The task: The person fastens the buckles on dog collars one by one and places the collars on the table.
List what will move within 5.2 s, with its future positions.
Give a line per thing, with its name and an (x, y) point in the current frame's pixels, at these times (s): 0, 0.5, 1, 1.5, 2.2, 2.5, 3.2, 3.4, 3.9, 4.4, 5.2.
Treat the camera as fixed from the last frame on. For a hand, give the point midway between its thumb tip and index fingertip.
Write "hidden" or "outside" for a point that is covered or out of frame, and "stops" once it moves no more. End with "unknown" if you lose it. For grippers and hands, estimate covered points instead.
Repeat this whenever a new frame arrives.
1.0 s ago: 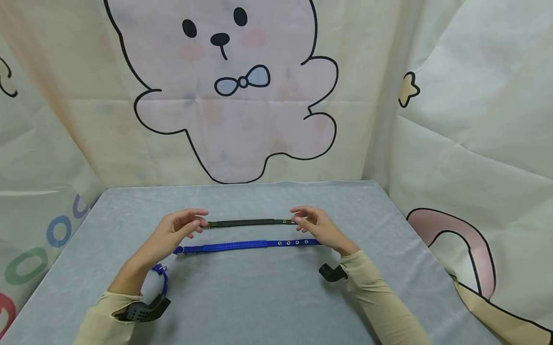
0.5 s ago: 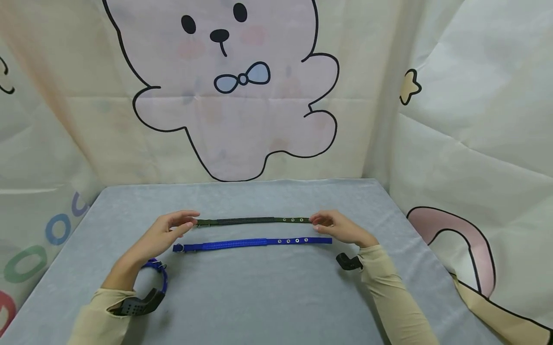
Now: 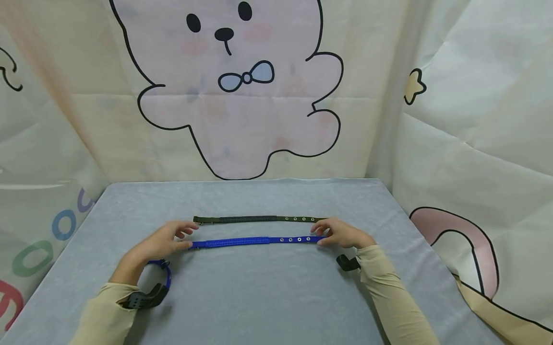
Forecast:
blue dog collar: (254, 241) (255, 240) (256, 241) (259, 248) (260, 248) (261, 250) (255, 265) (255, 266) (252, 265) (250, 265) (249, 259)
left hand: (199, 238) (196, 249) (196, 244) (206, 233) (211, 221) (211, 218) (218, 223) (219, 222) (224, 222) (230, 225) (245, 236)
right hand: (319, 241) (321, 241) (323, 224) (318, 221) (305, 221) (302, 218) (291, 231) (289, 230) (285, 237) (278, 244) (268, 253)

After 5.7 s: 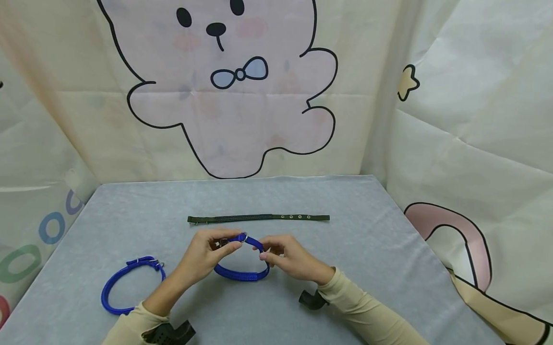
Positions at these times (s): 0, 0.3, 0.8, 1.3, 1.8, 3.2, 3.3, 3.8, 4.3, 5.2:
left hand: (246, 242) (248, 241) (256, 251) (259, 256) (257, 249) (252, 244) (251, 243) (253, 242) (250, 244) (255, 248)
right hand: (259, 256) (256, 253) (255, 248) (256, 253) (259, 245) (267, 236) (266, 237) (260, 245) (261, 245) (255, 248)

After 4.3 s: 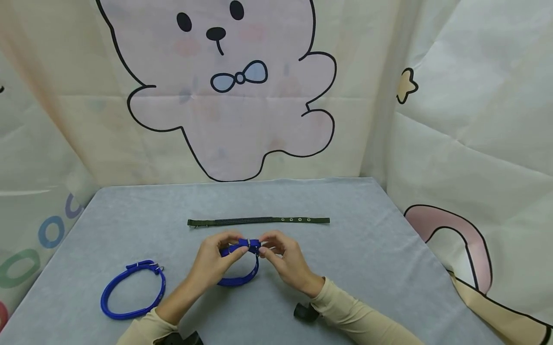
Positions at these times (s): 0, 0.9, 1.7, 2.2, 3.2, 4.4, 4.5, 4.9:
right hand: (261, 247) (256, 251) (256, 251) (256, 251) (269, 234) stops

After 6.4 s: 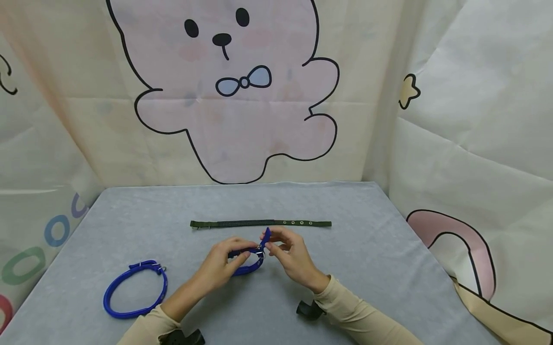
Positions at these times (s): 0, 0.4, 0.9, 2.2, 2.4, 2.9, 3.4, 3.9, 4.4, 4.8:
right hand: (266, 239) (266, 239) (263, 243) (266, 243) (264, 243) (262, 248) stops

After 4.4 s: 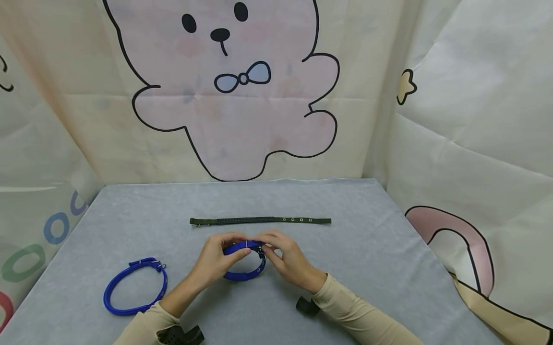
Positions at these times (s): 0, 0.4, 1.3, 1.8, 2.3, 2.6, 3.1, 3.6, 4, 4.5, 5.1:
blue dog collar: (244, 261) (243, 260) (239, 255) (242, 254) (236, 257) (231, 261) (226, 265) (217, 267) (207, 271) (198, 278) (194, 282)
left hand: (254, 248) (254, 246) (247, 235) (239, 235) (229, 242) (224, 247) (219, 249) (209, 251) (200, 256) (192, 262) (189, 265)
right hand: (259, 246) (259, 248) (258, 245) (263, 240) (259, 246) (254, 255) (249, 257) (239, 258) (230, 263) (222, 272) (216, 275)

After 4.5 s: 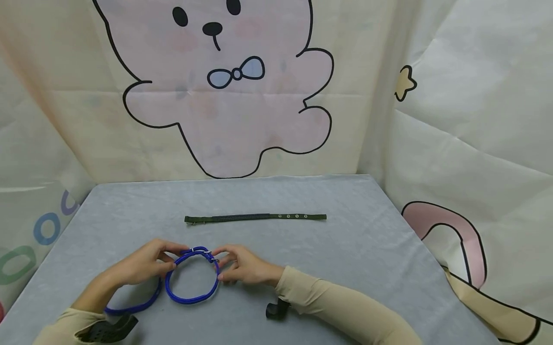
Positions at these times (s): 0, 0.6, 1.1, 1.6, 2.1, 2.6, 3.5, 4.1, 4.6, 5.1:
left hand: (186, 260) (183, 263) (182, 263) (185, 244) (196, 227) (211, 219) (211, 207) (199, 213) (202, 221) (201, 214)
right hand: (217, 269) (211, 272) (210, 270) (221, 258) (239, 240) (260, 223) (292, 202) (314, 205) (321, 216) (311, 208)

